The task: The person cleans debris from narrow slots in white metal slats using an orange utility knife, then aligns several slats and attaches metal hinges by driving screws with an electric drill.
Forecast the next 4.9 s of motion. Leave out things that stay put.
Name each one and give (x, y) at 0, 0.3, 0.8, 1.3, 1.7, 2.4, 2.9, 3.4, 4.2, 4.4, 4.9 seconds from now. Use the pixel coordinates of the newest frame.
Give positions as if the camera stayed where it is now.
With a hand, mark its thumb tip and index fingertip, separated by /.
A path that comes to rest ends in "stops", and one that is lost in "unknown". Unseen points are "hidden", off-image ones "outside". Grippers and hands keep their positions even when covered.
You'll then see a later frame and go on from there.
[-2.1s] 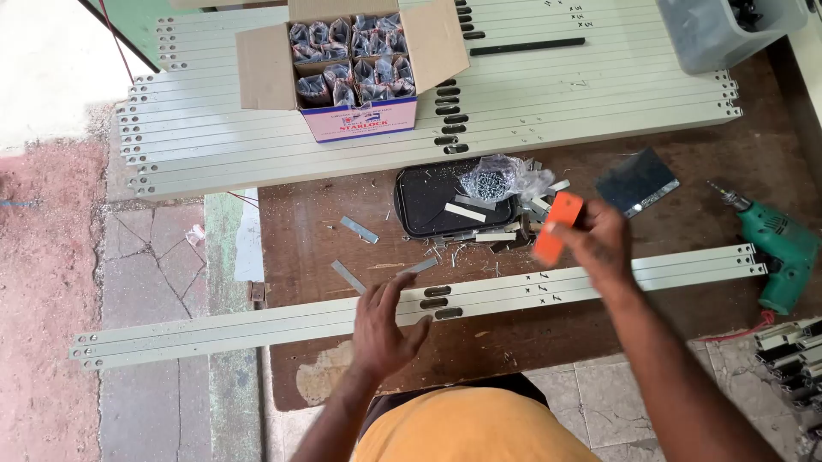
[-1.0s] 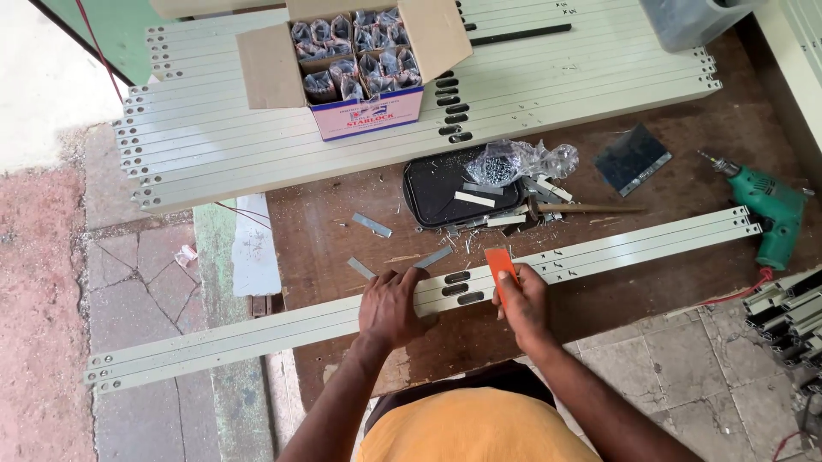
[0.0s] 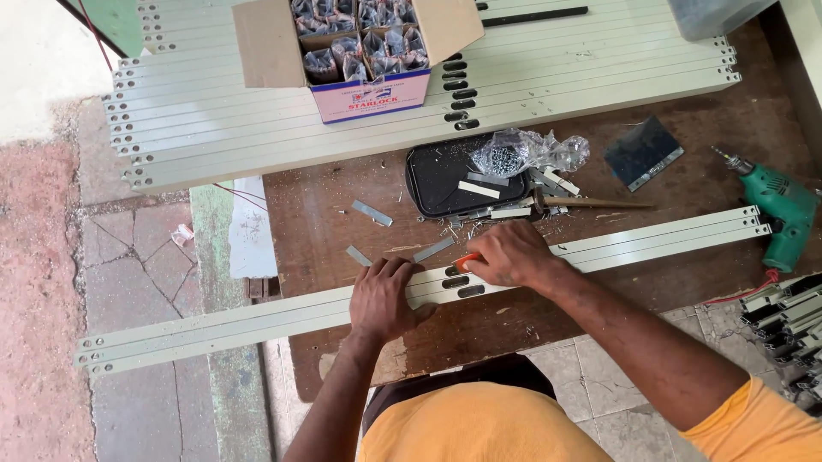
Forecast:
orange utility knife: (469, 262) (479, 273) (466, 303) (464, 263) (468, 267) (472, 249) (481, 261) (481, 276) (473, 295) (490, 280) (490, 286)
left hand: (435, 310)/(416, 268) (432, 307)/(412, 265) (433, 307)/(414, 268) (432, 309)/(413, 267) (434, 308)/(412, 266) (433, 307)/(413, 264) (444, 285)/(445, 280) (426, 307)/(419, 260) (429, 307)/(419, 262) (430, 307)/(419, 261) (431, 275)/(416, 260)
right hand: (469, 258)/(482, 258) (476, 267)/(471, 267) (469, 307)/(465, 314) (477, 262)/(478, 262) (472, 264)/(485, 266) (474, 246)/(474, 256) (475, 262)/(480, 266) (489, 272)/(501, 280) (490, 299)/(476, 285) (509, 285)/(502, 279) (489, 294)/(496, 281)

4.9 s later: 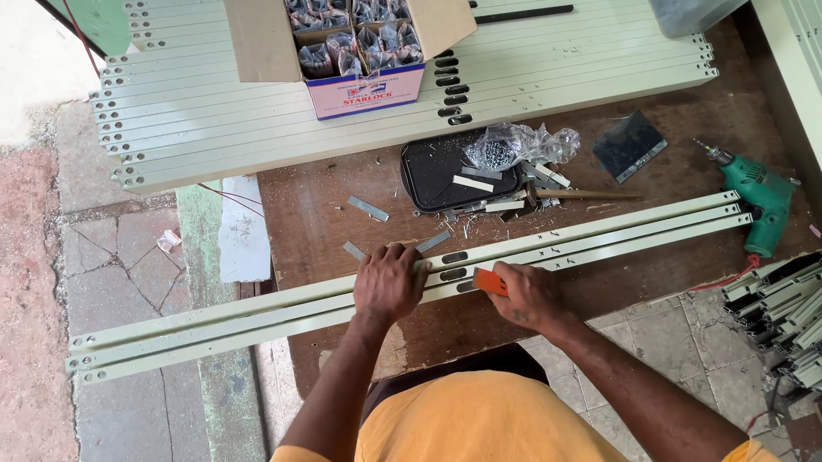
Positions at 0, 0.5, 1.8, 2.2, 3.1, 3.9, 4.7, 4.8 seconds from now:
orange utility knife: (489, 282) (496, 310) (466, 235) (468, 222) (509, 199) (463, 253) (511, 214) (500, 230)
small white metal cutout strip: hidden (449, 246) (449, 246) (450, 253) (497, 213) (494, 203) stops
small grey and white metal cutout strip: hidden (451, 275) (451, 275) (451, 275) (451, 275) (456, 273) (491, 198) (477, 194)
left hand: (431, 274)/(415, 259) (427, 250)/(407, 213) (417, 341)/(411, 264) stops
right hand: (488, 291)/(495, 277) (497, 323)/(504, 315) (470, 227)/(485, 234) (455, 251)/(468, 227) (500, 213)/(508, 186) (459, 249)/(476, 253) (504, 223)/(510, 201) (494, 244)/(495, 216)

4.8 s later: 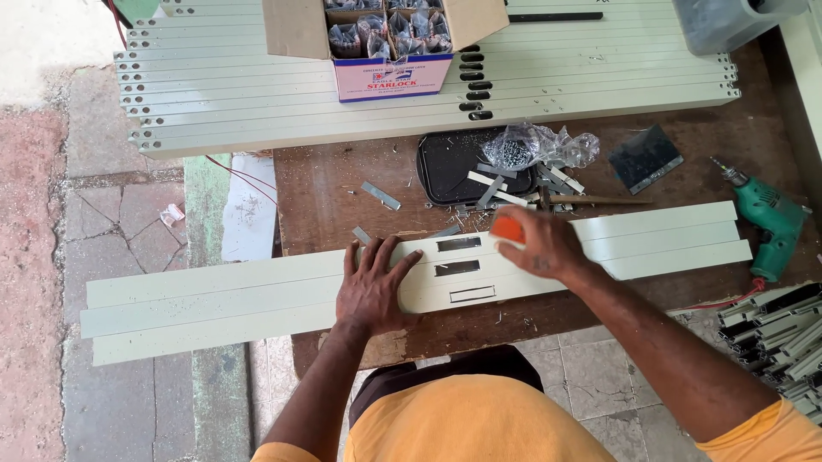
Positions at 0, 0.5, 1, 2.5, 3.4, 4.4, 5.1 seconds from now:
orange utility knife: (509, 228) (501, 259) (494, 288) (494, 307) (482, 262) (481, 296) (499, 289)
right hand: (502, 241)/(505, 214) (508, 274)/(490, 280) (496, 278)/(489, 279) (511, 296)/(498, 291) (491, 259)/(488, 251) (483, 290)/(481, 287) (505, 302)/(503, 285)

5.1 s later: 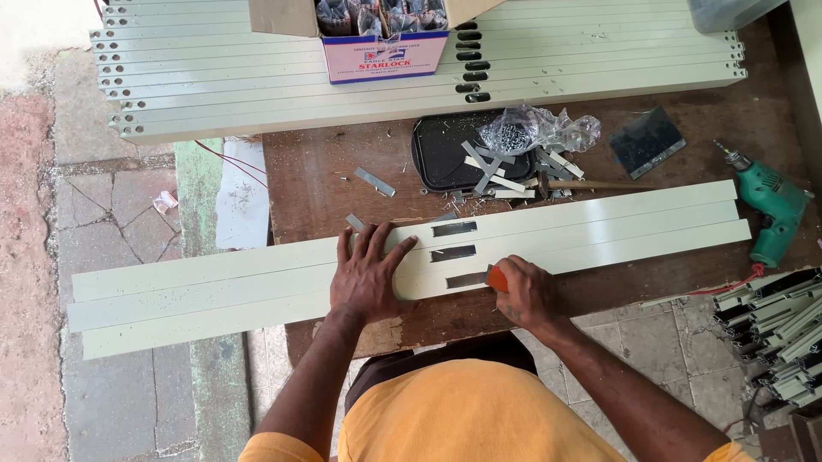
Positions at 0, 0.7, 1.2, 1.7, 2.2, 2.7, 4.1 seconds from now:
orange utility knife: (497, 277) (491, 294) (513, 290) (497, 270) (546, 215) (462, 267) (484, 270)
right hand: (503, 291)/(501, 273) (483, 311)/(496, 285) (496, 295)/(508, 301) (491, 273)/(500, 263) (547, 222)/(559, 186) (480, 273)/(450, 253) (497, 276)/(481, 247)

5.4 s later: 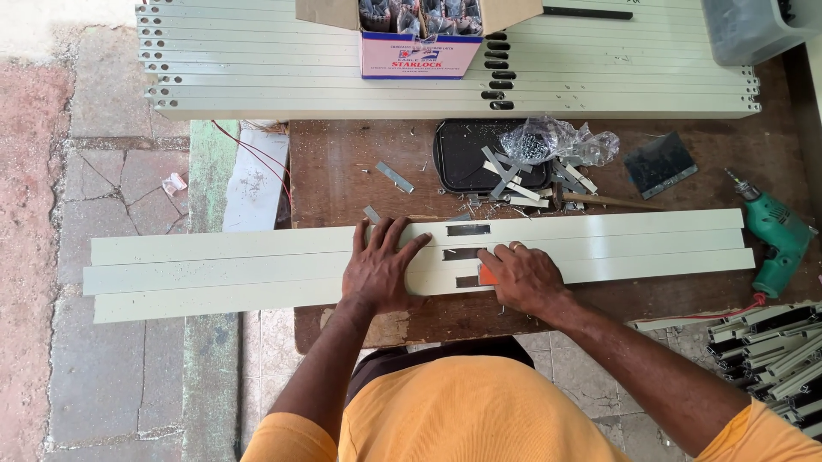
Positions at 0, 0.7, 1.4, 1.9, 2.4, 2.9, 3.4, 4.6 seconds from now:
orange utility knife: (487, 275) (487, 278) (478, 281) (480, 282) (484, 276) (501, 257) (462, 249) (504, 231)
right hand: (507, 271)/(486, 249) (502, 285)/(487, 250) (493, 294)/(486, 247) (493, 295)/(485, 253) (500, 285)/(468, 249) (503, 271)/(491, 243) (453, 254)/(462, 256) (501, 249)/(493, 218)

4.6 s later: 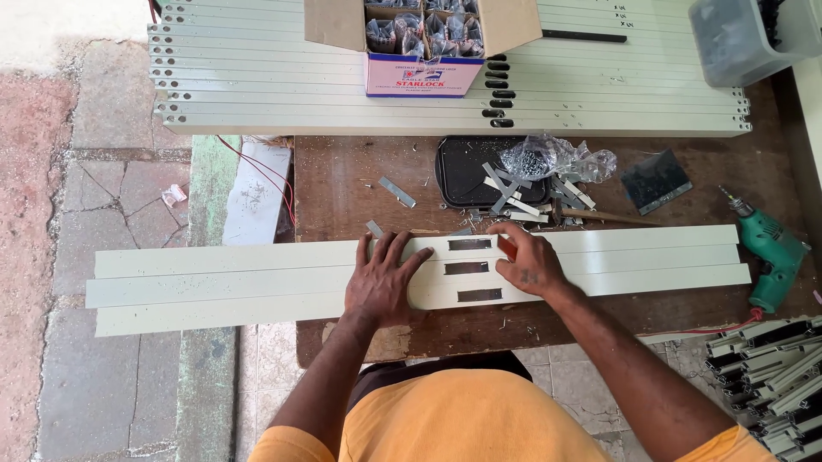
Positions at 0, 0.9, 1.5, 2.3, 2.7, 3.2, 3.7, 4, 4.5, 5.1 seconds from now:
orange utility knife: (506, 246) (509, 240) (502, 221) (492, 255) (492, 258) (507, 252) (494, 243) (485, 247) (488, 294) hidden
right hand: (503, 264)/(495, 234) (495, 248)/(508, 237) (509, 233)/(493, 215) (488, 274)/(491, 254) (479, 268)/(488, 250) (487, 262)/(508, 241) (495, 251)/(500, 240) (498, 248)/(493, 231) (477, 301)/(472, 285) (462, 309)/(466, 304)

